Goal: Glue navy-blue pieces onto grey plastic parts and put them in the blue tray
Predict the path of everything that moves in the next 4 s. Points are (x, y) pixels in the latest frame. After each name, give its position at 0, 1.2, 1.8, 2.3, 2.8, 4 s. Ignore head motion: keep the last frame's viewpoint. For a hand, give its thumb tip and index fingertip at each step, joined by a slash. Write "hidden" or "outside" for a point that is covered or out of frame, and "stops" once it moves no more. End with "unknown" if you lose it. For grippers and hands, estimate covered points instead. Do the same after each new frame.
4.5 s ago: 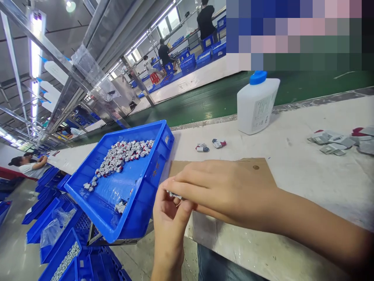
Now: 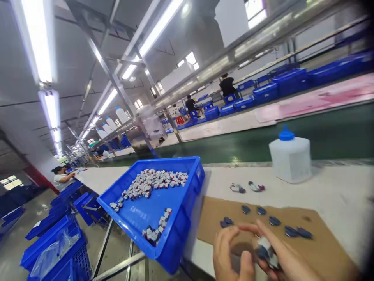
grey plastic part with navy-blue piece attached: hidden (318, 280) (317, 253) hidden hidden outside
left hand: (242, 247)/(236, 225) (301, 270)/(296, 249) (207, 219)/(224, 200) (211, 214)/(235, 201) (351, 262)/(344, 242) outside

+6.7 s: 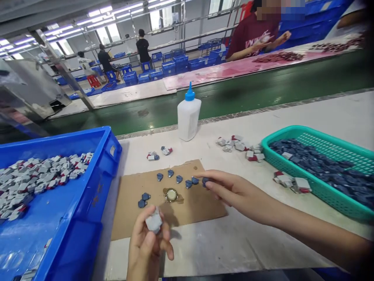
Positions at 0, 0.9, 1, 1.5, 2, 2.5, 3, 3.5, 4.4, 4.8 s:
grey plastic part: (154, 222) (136, 214) (138, 214) (143, 215) (140, 216) (142, 218) (148, 219) (145, 218) (148, 225) (168, 225)
navy-blue plastic piece: (206, 182) (166, 193) (167, 192) (166, 193) (162, 193) (148, 211) (156, 214) (153, 215) (146, 213) (164, 216)
left hand: (153, 226)/(153, 208) (137, 214)/(135, 206) (138, 214)/(137, 203) (135, 220)/(141, 209) (147, 216)/(138, 203) (150, 219)/(140, 209) (159, 220)/(148, 210) (158, 220)/(150, 209) (143, 223)/(155, 217) (161, 223)/(171, 208)
right hand: (205, 181)/(194, 177) (170, 194)/(172, 195) (170, 194)/(172, 195) (170, 193)/(171, 196) (163, 195)/(168, 196) (149, 214)/(150, 211) (158, 216)/(162, 216) (153, 224)/(159, 219) (142, 253)/(138, 207) (185, 224)/(176, 205)

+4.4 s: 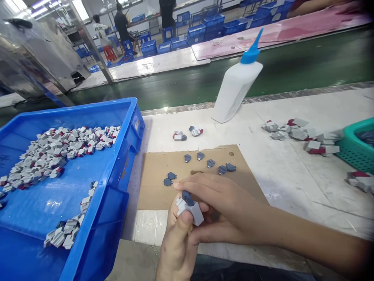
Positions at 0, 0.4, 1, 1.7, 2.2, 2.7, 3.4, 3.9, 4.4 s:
grey plastic part: (191, 210) (204, 216) (235, 218) hidden hidden hidden (253, 234) hidden hidden
navy-blue plastic piece: (188, 197) (200, 205) (230, 216) hidden hidden hidden (273, 239) hidden hidden
left hand: (185, 207)/(195, 202) (209, 212)/(216, 196) (240, 207)/(230, 183) (295, 204)/(285, 179) (282, 196)/(285, 186) (298, 219)/(286, 184) outside unknown
right hand: (189, 239)/(176, 189) (239, 218)/(220, 193) (262, 228)/(249, 196) (299, 195)/(244, 165) unknown

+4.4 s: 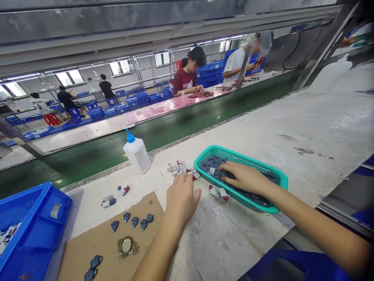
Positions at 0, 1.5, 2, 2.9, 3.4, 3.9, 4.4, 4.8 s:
grey plastic part: hidden outside (78, 272) (74, 277) (86, 280) (89, 280) outside outside
navy-blue plastic piece: hidden hidden (120, 233) (116, 244) (114, 247) (93, 264) (94, 270) (95, 272)
left hand: (198, 190)/(195, 179) outside/(60, 276) (80, 271)/(81, 254) outside/(65, 265) (91, 276)/(88, 269) (96, 276)/(92, 271) (96, 278)/(92, 273) (100, 279)/(93, 273)

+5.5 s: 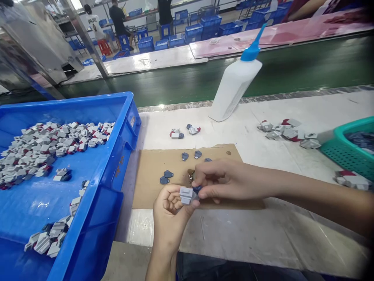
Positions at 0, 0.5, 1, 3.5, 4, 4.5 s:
grey plastic part: (188, 195) (173, 189) (181, 190) hidden hidden hidden
navy-blue plastic piece: (197, 190) (176, 179) (183, 182) hidden hidden hidden
left hand: (200, 197)/(187, 191) (177, 190)/(174, 181) (180, 188)/(182, 176) unknown
right hand: (199, 194)/(201, 193) (194, 208)/(182, 166) (186, 208)/(173, 172) unknown

